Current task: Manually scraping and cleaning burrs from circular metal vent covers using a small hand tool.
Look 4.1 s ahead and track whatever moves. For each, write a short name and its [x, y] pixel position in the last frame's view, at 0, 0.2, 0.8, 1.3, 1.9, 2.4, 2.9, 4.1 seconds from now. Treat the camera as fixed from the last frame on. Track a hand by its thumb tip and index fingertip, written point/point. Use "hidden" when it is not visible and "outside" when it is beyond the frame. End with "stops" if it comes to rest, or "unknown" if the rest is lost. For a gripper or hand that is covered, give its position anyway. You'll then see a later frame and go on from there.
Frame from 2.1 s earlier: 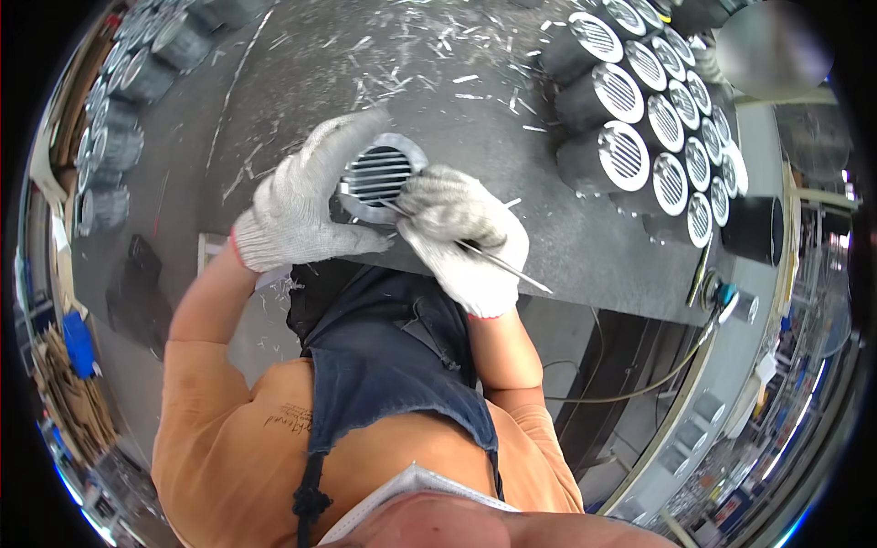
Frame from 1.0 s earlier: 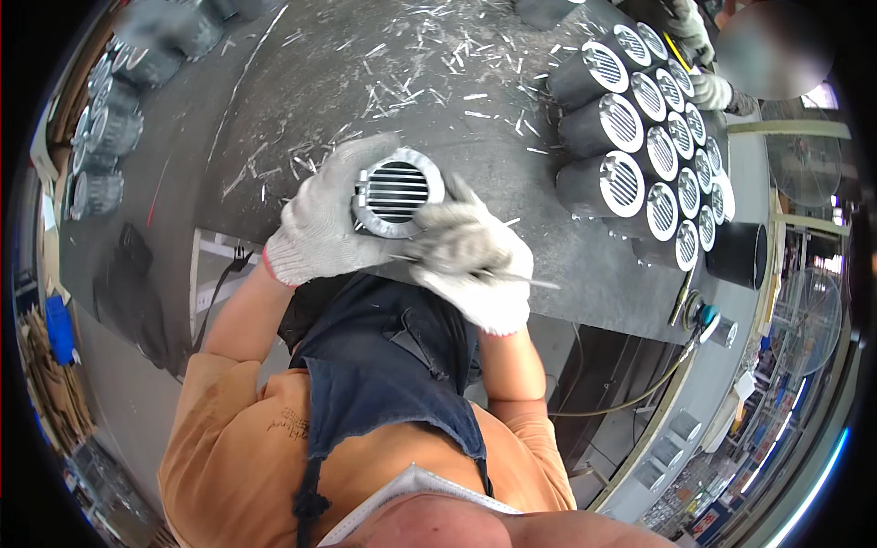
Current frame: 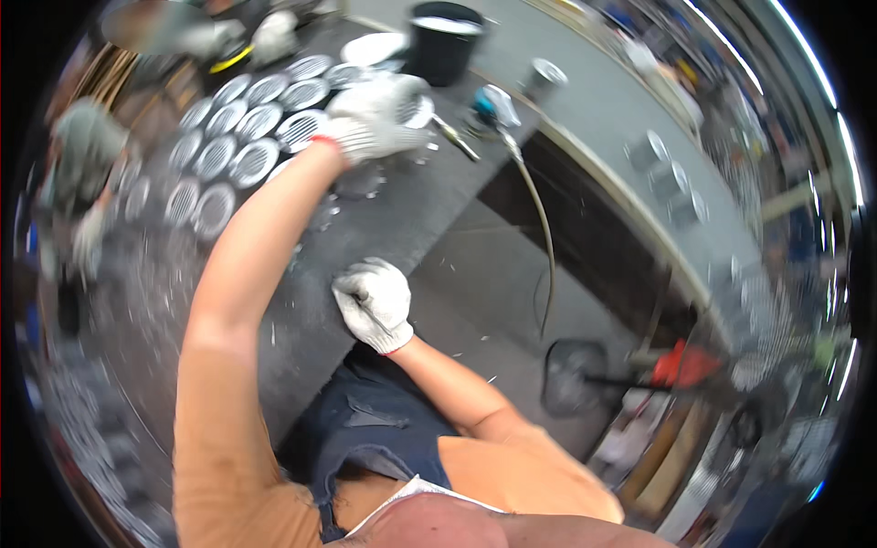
thin metal scraping tool: [356, 295] [373, 291] [393, 288] [410, 286] [401, 287] [269, 383] [252, 398] [379, 386]
round slotted metal vent cover: [408, 110] [422, 121] [418, 120] stops
round slotted metal vent cover: hidden hidden hidden [124, 221] [132, 299] [220, 400] [222, 400] [301, 262]
left hand: [426, 135]/[422, 89] [419, 144]/[421, 112] [264, 387]/[241, 357] [103, 188]/[96, 201] [137, 299]/[110, 280] [256, 413]/[182, 374] [268, 401]/[201, 383] [330, 295]/[301, 228]
right hand: [339, 292]/[341, 292] [350, 281]/[352, 288] [355, 281]/[360, 274] [385, 270]/[386, 269] [375, 269]/[379, 270] [244, 405]/[239, 397] [223, 418]/[220, 413] [337, 390]/[344, 390]

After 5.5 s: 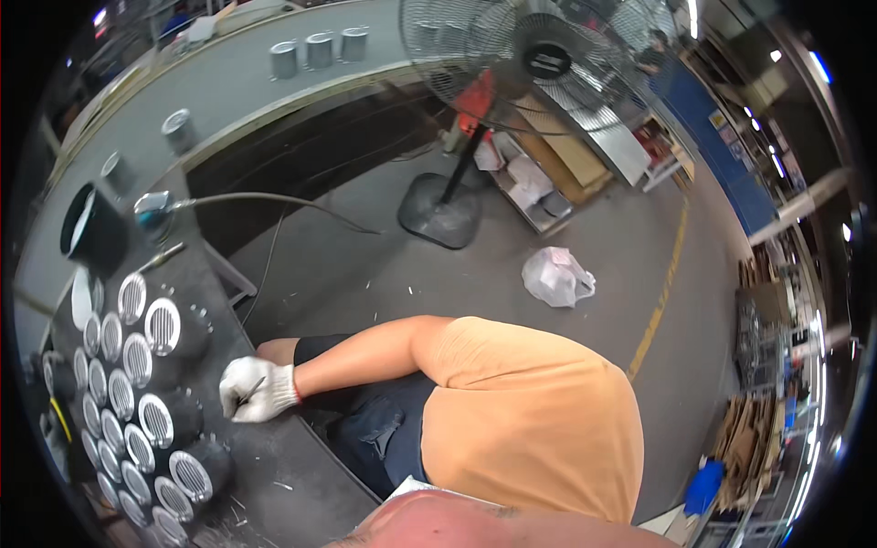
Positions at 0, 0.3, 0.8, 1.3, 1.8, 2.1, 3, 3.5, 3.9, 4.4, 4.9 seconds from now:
thin metal scraping tool: [247, 395] [236, 398] [242, 414] outside [330, 538] [331, 527] [313, 515] [259, 406] [283, 392] stops
round slotted metal vent cover: hidden hidden outside outside outside [345, 546] [339, 537] [343, 542] [210, 411] [182, 387] [190, 386]
left hand: [167, 537]/[146, 539] [235, 493]/[202, 491] [294, 527]/[264, 536] [324, 520]/[296, 536] [355, 511]/outside [358, 507]/outside [357, 505]/outside [355, 538]/outside [229, 418]/[184, 407] [205, 382]/[178, 368] outside
right hand: [235, 416]/[237, 412] [231, 419]/[230, 416] [235, 428]/[235, 424] outside outside outside [357, 543]/[343, 541] [255, 428]/[256, 421] [295, 424]/[291, 414] [299, 426]/[290, 418] [290, 426]/[285, 417]

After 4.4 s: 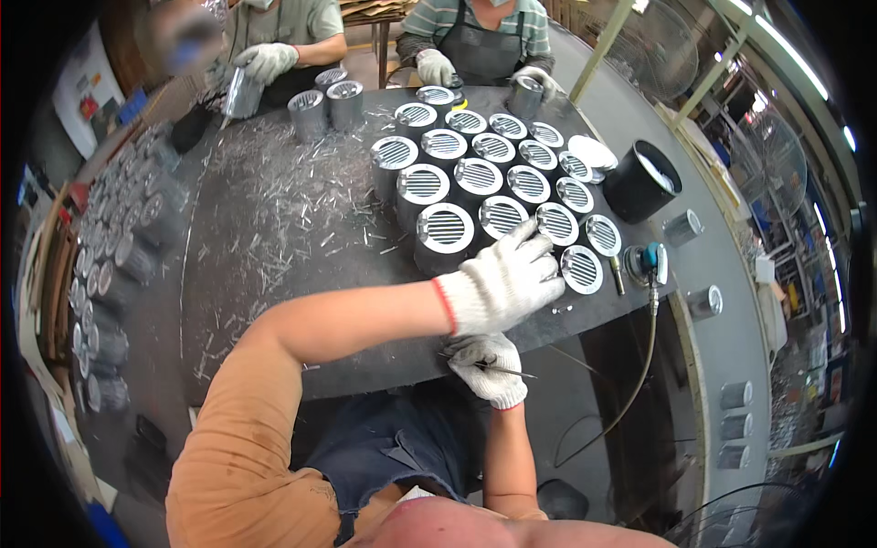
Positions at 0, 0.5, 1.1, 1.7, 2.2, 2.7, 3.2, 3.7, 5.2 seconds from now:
thin metal scraping tool: [491, 367] [490, 366] [496, 361] [491, 360] [487, 357] [489, 346] [368, 360] [364, 361] [473, 413]
round slotted metal vent cover: hidden [304, 140] [314, 129] [288, 270] [265, 303] [297, 328] [323, 342] [323, 341] [330, 346]
left hand: [532, 302]/[555, 282] [286, 215]/[270, 178] [324, 140]/[301, 105] [313, 289]/[279, 240] [248, 277]/[254, 261] [325, 354]/[277, 305] [359, 390]/[314, 314] [345, 392]/[308, 312] [324, 371]/[322, 310]
right hand: [447, 365]/[459, 362] [451, 357]/[463, 359] [460, 354]/[473, 352] [456, 350]/[468, 350] [449, 349]/[461, 348] [446, 344]/[461, 336] [320, 356]/[329, 353] [322, 356]/[329, 354] [434, 397]/[444, 391]

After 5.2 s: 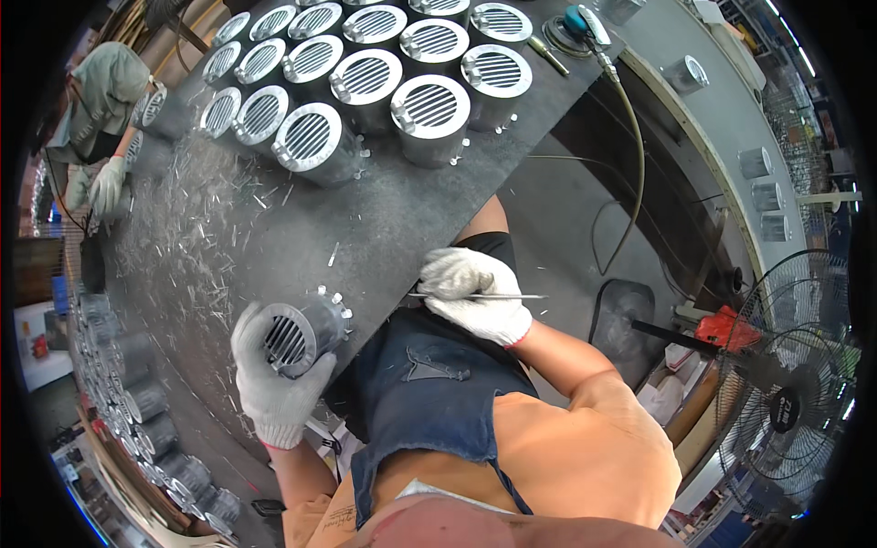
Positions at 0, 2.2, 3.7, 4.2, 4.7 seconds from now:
thin metal scraping tool: [476, 296] [415, 257] [296, 325] [313, 322] [387, 271]
round slotted metal vent cover: [299, 336] [371, 175] stops
round slotted metal vent cover: hidden hidden [265, 335] [270, 335] [206, 266]
right hand: [427, 305]/[431, 294] [388, 265]/[390, 255] [266, 356]/[260, 349] [284, 357]/[283, 349] [363, 276]/[363, 269]

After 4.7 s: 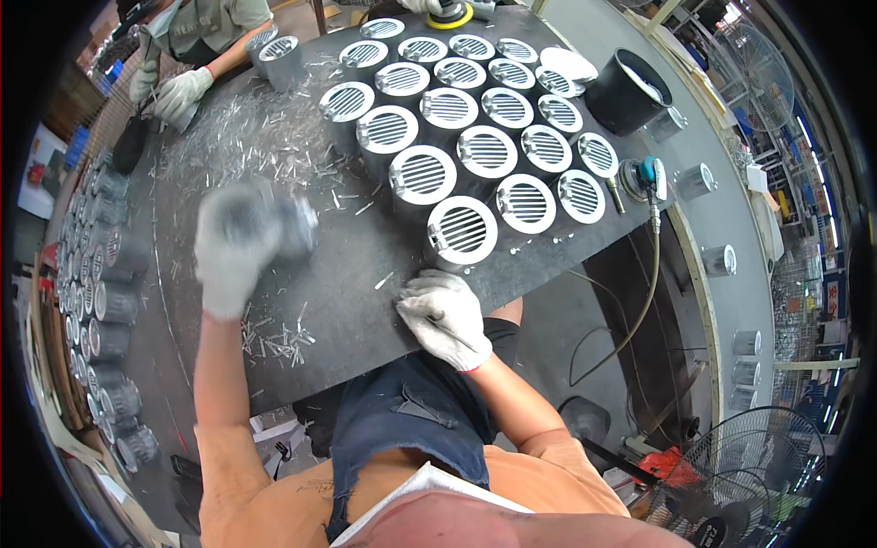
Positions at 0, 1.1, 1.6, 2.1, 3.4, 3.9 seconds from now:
thin metal scraping tool: [428, 315] [429, 316] [440, 315] [321, 330] [327, 329] [454, 331]
round slotted metal vent cover: [271, 226] [316, 85] stops
round slotted metal vent cover: [282, 62] [278, 58] [281, 336] [267, 345] [284, 338] [289, 331]
left hand: [278, 224]/[248, 190] [291, 64]/[280, 40] [281, 364]/[280, 301] [326, 348]/[254, 306] [324, 355]/[263, 299] [294, 356]/[267, 295]
right hand: [404, 310]/[409, 304] [404, 305]/[412, 302] [391, 316]/[404, 307] [279, 356]/[280, 347] [291, 361]/[288, 350] [412, 315]/[420, 317]

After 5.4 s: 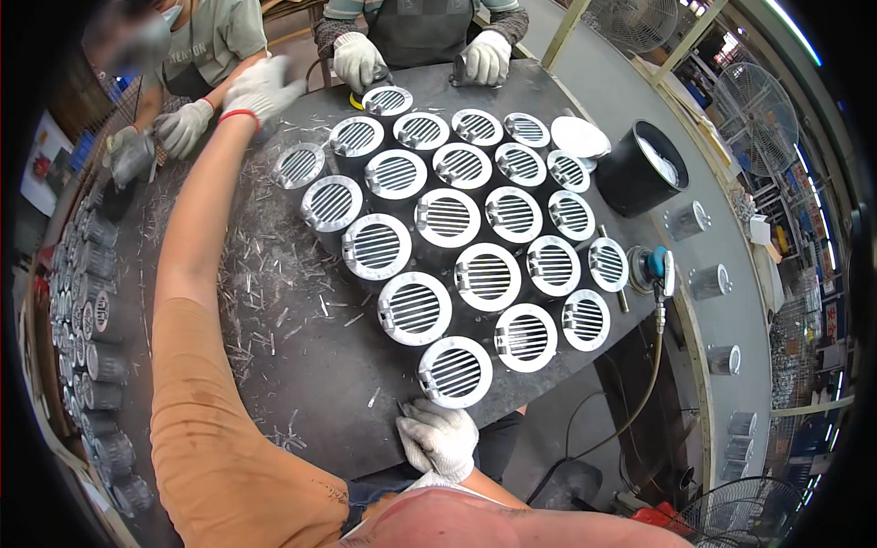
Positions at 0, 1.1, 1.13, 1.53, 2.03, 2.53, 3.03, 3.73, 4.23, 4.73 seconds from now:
thin metal scraping tool: [418, 441] [427, 443] [425, 451] [345, 478] [346, 481] [348, 487] [415, 441] [407, 436] [421, 438] [427, 429]
round slotted metal vent cover: [274, 93] [307, 469] [311, 466] [280, 455] [286, 453] [290, 455] [303, 447] [320, 112] [306, 127] [306, 127]
left hand: [306, 84]/[287, 70] [319, 453]/[302, 404] [325, 466]/[302, 418] [337, 468]/[271, 413] [338, 465]/[276, 414] [338, 468]/[275, 416] [309, 464]/[288, 412] [335, 115]/[319, 89] [243, 305]/[234, 274] [207, 256]/[157, 231]
right hand: [402, 420]/[407, 423] [379, 433]/[387, 432] [372, 444]/[383, 444] [287, 463]/[292, 468] [292, 468]/[293, 470] [302, 481]/[308, 481] [385, 423]/[393, 428] [384, 417]/[391, 419] [389, 415]/[395, 417] [394, 406]/[402, 411]

